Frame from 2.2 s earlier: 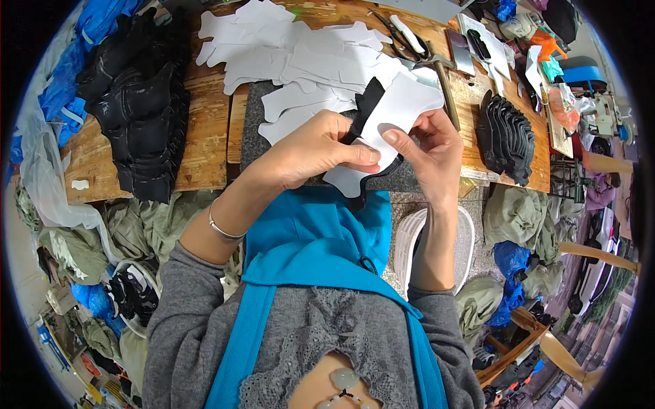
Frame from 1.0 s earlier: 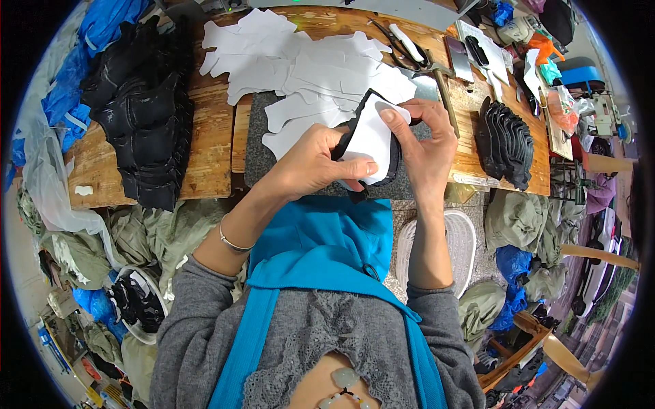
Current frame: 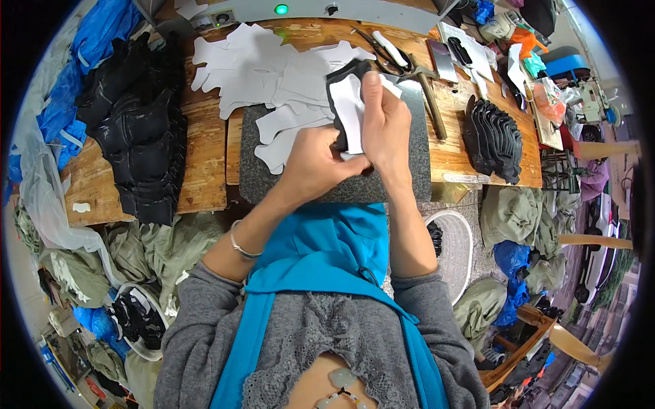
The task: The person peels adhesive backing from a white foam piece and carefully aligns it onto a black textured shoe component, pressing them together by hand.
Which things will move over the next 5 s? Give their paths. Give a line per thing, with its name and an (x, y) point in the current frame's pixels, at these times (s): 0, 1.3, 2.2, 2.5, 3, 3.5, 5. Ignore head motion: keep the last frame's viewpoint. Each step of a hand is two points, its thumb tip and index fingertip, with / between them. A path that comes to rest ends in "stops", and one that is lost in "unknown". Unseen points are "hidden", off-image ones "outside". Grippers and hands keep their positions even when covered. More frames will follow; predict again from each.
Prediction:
white foam piece: (349, 110) (364, 116) (339, 113) hidden hidden hidden hidden
black shoe component: (346, 76) (360, 80) (346, 88) (369, 72) (364, 105) (359, 134) (475, 115)
left hand: (370, 157)/(355, 157) (369, 124)/(366, 129) (324, 56)/(317, 73) (375, 68)/(364, 67) (356, 78)/(343, 86) (353, 102)/(345, 99) (337, 140)/(335, 129)
right hand: (367, 74)/(362, 108) (377, 116)/(389, 131) (335, 142)/(368, 104) (357, 120)/(372, 110) (360, 136)/(363, 127) (415, 123)/(426, 110) (461, 123)/(469, 119)

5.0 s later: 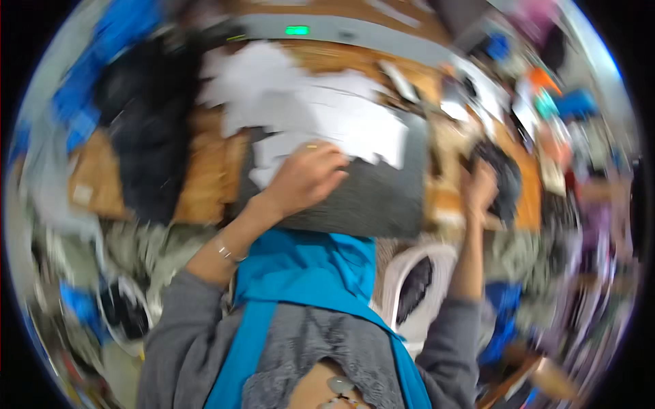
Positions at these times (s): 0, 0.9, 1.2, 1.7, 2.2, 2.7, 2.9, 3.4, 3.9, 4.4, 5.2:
black shoe component: hidden (159, 111) (150, 120) (185, 210) (249, 110) (252, 106) (251, 103) (244, 108) (243, 106) (247, 98) (248, 95)
white foam piece: hidden (220, 7) (220, 7) (220, 7) (220, 7) (220, 7) (220, 7) (219, 5) outside (241, 4) (241, 4)
left hand: (342, 175)/(341, 164) (159, 121)/(145, 98) (155, 138)/(140, 122) (176, 215)/(174, 191) (242, 108)/(248, 106) (239, 116)/(251, 113) (241, 115)/(251, 111) (233, 118)/(245, 115) (234, 117)/(247, 114) (237, 111)/(253, 108) (242, 110)/(259, 110)
right hand: (468, 170)/(476, 166) (171, 100)/(155, 88) (172, 107)/(152, 97) (196, 211)/(191, 190) (295, 72)/(297, 71) (295, 9)/(311, 1) (292, 7)/outside (231, 18)/(235, 10) outside outside outside

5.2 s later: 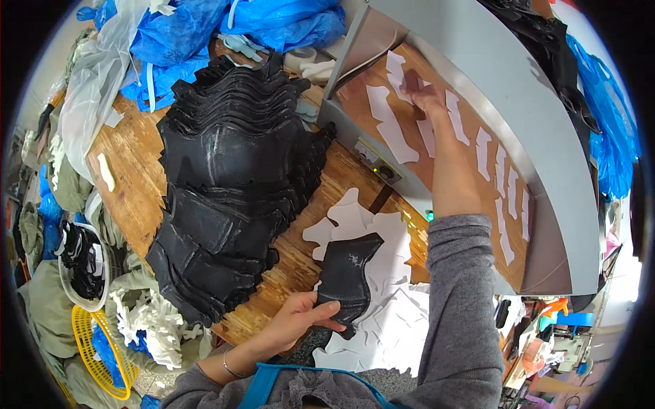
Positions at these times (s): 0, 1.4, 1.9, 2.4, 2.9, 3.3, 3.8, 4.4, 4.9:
black shoe component: (346, 281) (445, 344) outside outside outside outside outside outside outside
white foam piece: (397, 74) (405, 398) outside outside outside outside outside outside outside
left hand: (335, 303)/(347, 304) (415, 365)/(418, 365) outside outside outside outside outside outside outside
right hand: (399, 88)/(417, 80) (425, 387)/(404, 382) outside outside outside outside outside outside outside

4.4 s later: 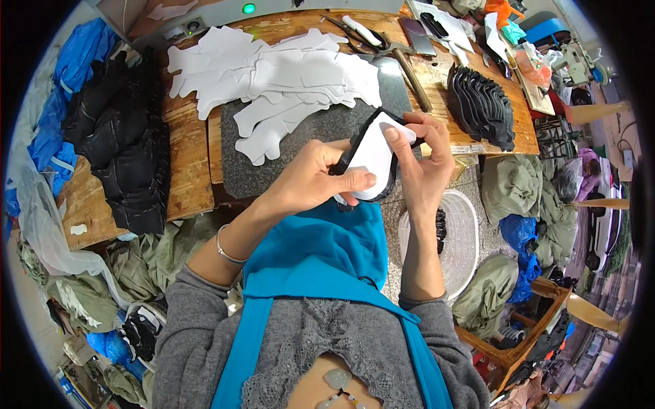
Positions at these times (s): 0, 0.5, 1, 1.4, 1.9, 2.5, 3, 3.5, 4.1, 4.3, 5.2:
black shoe component: (353, 148) (348, 154) (352, 112) (347, 105) (345, 123) (350, 121) (354, 115) (354, 101) (354, 102) (360, 88) (324, 87)
white foam piece: (374, 156) (369, 160) (328, 113) (323, 109) (326, 128) (329, 127) (328, 119) (343, 117) (330, 104) (339, 109) (329, 136)
left hand: (376, 176)/(370, 177) (371, 187)/(371, 180) (313, 90)/(323, 103) (301, 87)/(312, 89) (308, 107)/(312, 104) (307, 114)/(312, 108) (328, 120)/(325, 116) (363, 155)/(353, 149) (342, 135)/(338, 132) (345, 124)/(339, 129) (324, 85)/(316, 96)
right hand: (388, 131)/(404, 131) (384, 134)/(401, 134) (389, 128)/(383, 130) (364, 155)/(363, 144) (341, 164)/(357, 152) (358, 150)/(367, 145) (395, 124)/(399, 118) (379, 86)/(364, 121) (344, 121)/(346, 127) (353, 113)/(364, 115) (347, 132)/(357, 133)

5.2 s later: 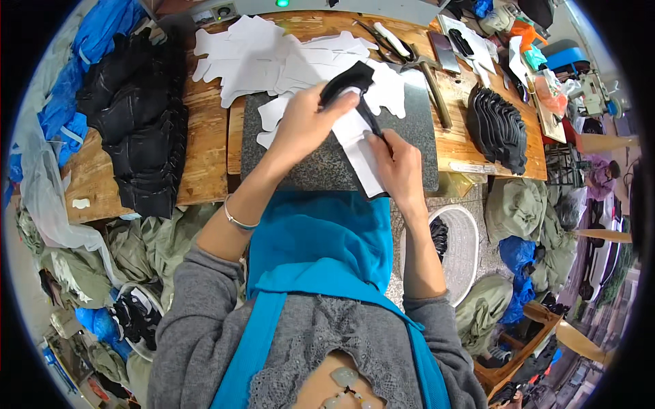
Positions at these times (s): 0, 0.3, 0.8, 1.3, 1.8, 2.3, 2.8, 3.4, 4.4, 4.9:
black shoe component: (356, 92) (366, 86) (374, 125) (365, 129) (455, 121) (460, 112) (463, 107) (470, 120) stops
white foam piece: (355, 141) (360, 117) hidden hidden hidden hidden hidden hidden hidden hidden
left hand: (359, 90)/(347, 100) (361, 79)/(345, 83) (364, 101)/(353, 108) (369, 151)/(368, 101) (357, 219)/(358, 209) (342, 226)/(342, 216) (374, 192)/(373, 187) (348, 236)/(344, 220) (344, 261)/(329, 256) (249, 223)/(243, 225)
right hand: (372, 139)/(381, 142) (355, 143)/(368, 124) (374, 150)/(379, 146) (438, 131)/(442, 122) (464, 135)/(472, 138) (458, 125)/(471, 125) (463, 128)/(475, 126) (399, 223)/(413, 235) (391, 236)/(397, 241) (387, 233)/(389, 234)

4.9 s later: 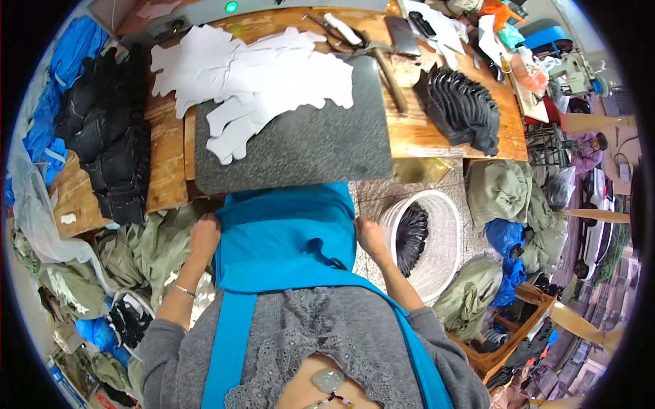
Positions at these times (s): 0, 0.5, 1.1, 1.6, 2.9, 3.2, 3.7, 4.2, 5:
white foam piece: hidden hidden (237, 80) (237, 82) (236, 51) outside outside outside outside
black shoe component: hidden hidden hidden hidden hidden hidden hidden (105, 146) (144, 208)
left hand: (217, 223)/(213, 226) (236, 224)/(223, 229) (208, 147)/(210, 146) (242, 101)/(231, 81) (261, 60)/(267, 66) (205, 45)/(214, 43) (138, 147)/(136, 143) (116, 160)/(102, 152) (138, 204)/(133, 201)
right hand: (354, 223)/(357, 224) (431, 99)/(439, 80) (386, 59)/(398, 44) (242, 70)/(250, 64) (263, 44)/(268, 29) outside outside (117, 133)/(103, 142) (119, 166)/(109, 162)

